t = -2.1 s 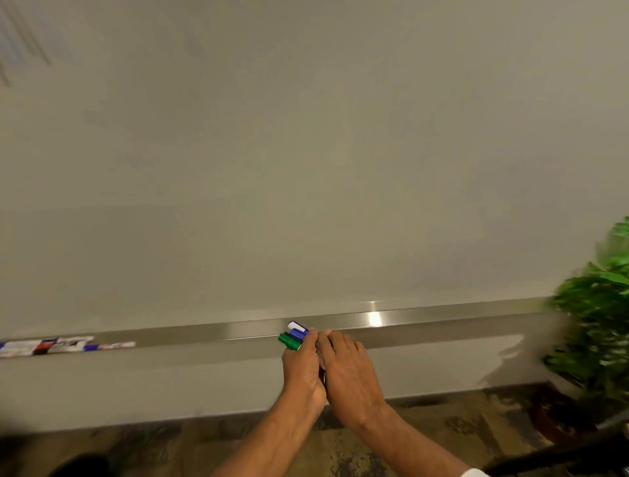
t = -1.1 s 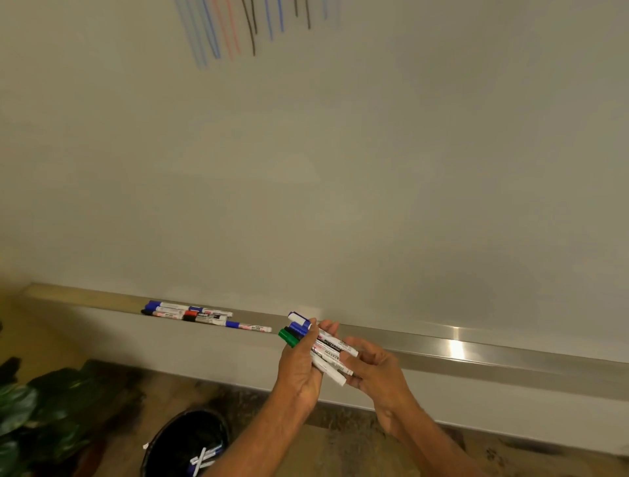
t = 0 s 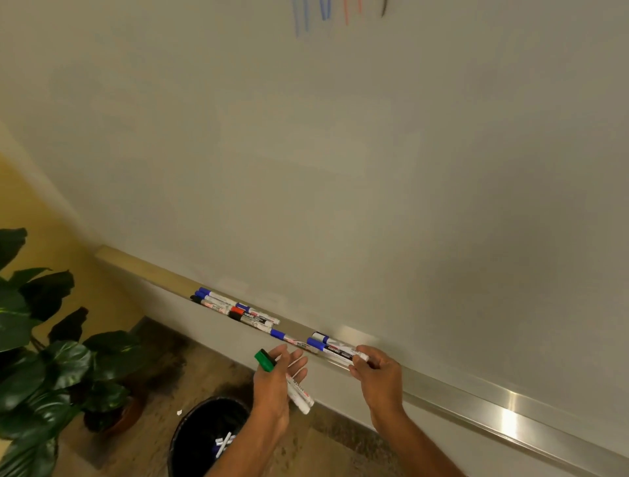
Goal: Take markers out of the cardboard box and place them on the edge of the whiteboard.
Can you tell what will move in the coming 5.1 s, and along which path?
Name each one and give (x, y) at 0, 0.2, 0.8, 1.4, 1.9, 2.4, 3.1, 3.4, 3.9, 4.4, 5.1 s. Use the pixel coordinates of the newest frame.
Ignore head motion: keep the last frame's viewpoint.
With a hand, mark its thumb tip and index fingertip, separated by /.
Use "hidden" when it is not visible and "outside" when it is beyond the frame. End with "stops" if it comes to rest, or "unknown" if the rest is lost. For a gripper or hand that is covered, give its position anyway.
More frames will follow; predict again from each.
pair of blue-capped markers: (337, 347) (321, 335) (309, 334) (301, 332) stops
pair of green- and black-capped markers: (289, 384) (267, 365) (248, 334) (247, 335) (248, 337) (270, 346) (330, 349) (350, 353) (346, 357) stops
left hand: (292, 357)/(287, 350) (276, 339)/(276, 334) (261, 318)/(258, 315) (259, 319)/(258, 316) (262, 324)/(262, 319) (274, 326)/(276, 322) (314, 335)/(321, 341) (334, 360)/(333, 350) (348, 387)/(346, 348) (346, 388)/(343, 351) (344, 365)/(328, 332)
right hand: (356, 358)/(355, 348) (333, 346)/(332, 334) (318, 338)/(317, 332) (321, 336)/(318, 332) (327, 337)/(324, 333) (298, 338)/(299, 329) (343, 361)/(343, 352) (366, 359)/(363, 350) (359, 364)/(355, 355) (365, 369)/(363, 358) (355, 362)/(363, 344)

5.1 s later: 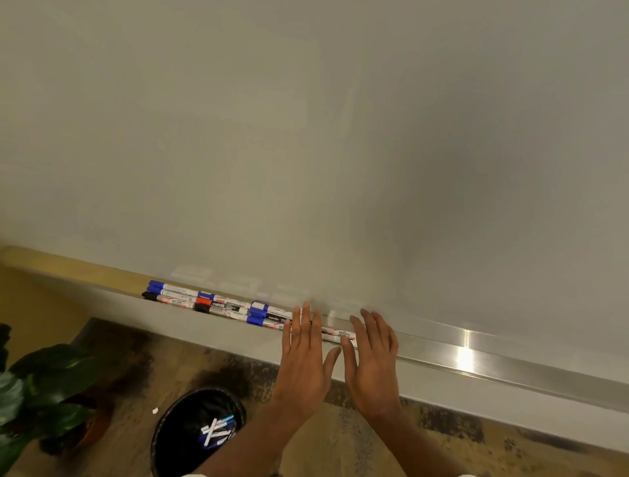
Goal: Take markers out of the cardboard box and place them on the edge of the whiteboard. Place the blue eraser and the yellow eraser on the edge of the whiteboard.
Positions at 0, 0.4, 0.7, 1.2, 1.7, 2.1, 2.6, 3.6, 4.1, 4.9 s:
left hand: (337, 345)/(313, 312) (356, 352)/(333, 305) (427, 399)/(402, 329) outside outside outside unknown
right hand: (349, 340)/(355, 319) (369, 351)/(390, 317) (440, 400)/(474, 356) outside outside unknown

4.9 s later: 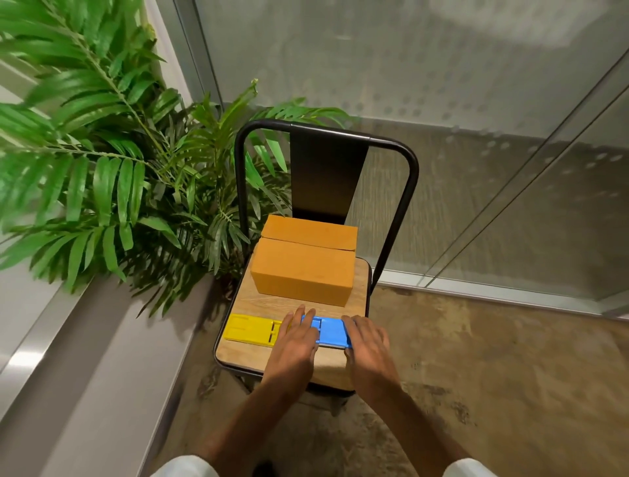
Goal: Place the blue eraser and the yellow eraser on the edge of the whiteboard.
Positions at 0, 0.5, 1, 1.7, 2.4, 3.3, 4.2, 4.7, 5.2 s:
blue eraser: (326, 331) (327, 330) (275, 382) outside hidden hidden hidden hidden hidden
left hand: (314, 349)/(316, 339) (309, 353)/(315, 336) (252, 425)/(257, 403) unknown
right hand: (356, 353)/(345, 314) (360, 358)/(344, 312) (319, 407)/(290, 359) unknown

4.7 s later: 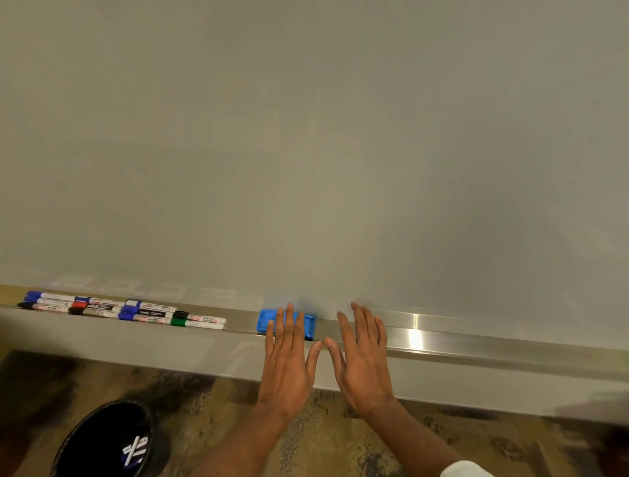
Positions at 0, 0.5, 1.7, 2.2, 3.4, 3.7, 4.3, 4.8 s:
yellow eraser: outside outside outside outside outside outside outside (586, 389)
left hand: (318, 342)/(296, 310) (497, 424)/(446, 358) outside outside outside outside outside (597, 418)/(580, 374)
right hand: (330, 338)/(341, 313) (514, 419)/(521, 371) outside outside outside outside outside (614, 431)/(626, 390)

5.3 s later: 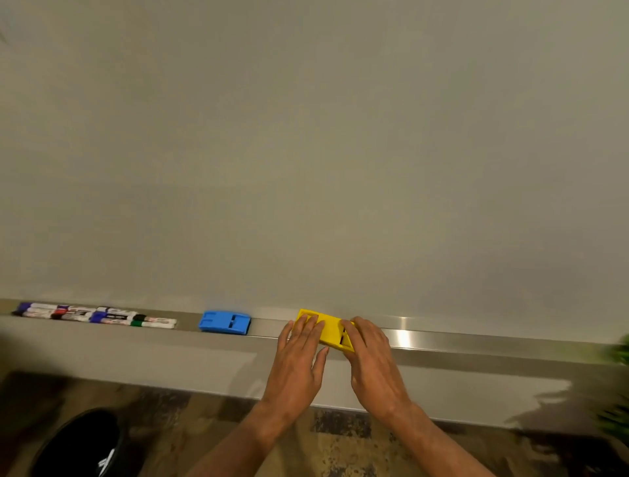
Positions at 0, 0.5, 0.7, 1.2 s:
yellow eraser: (327, 329) (270, 317) stops
left hand: (326, 347)/(322, 320) (264, 332)/(264, 311) (263, 330)/(263, 313) (268, 331)/(266, 314)
right hand: (346, 357)/(344, 324) (284, 340)/(279, 311) (282, 342)/(278, 313) (286, 344)/(281, 316)

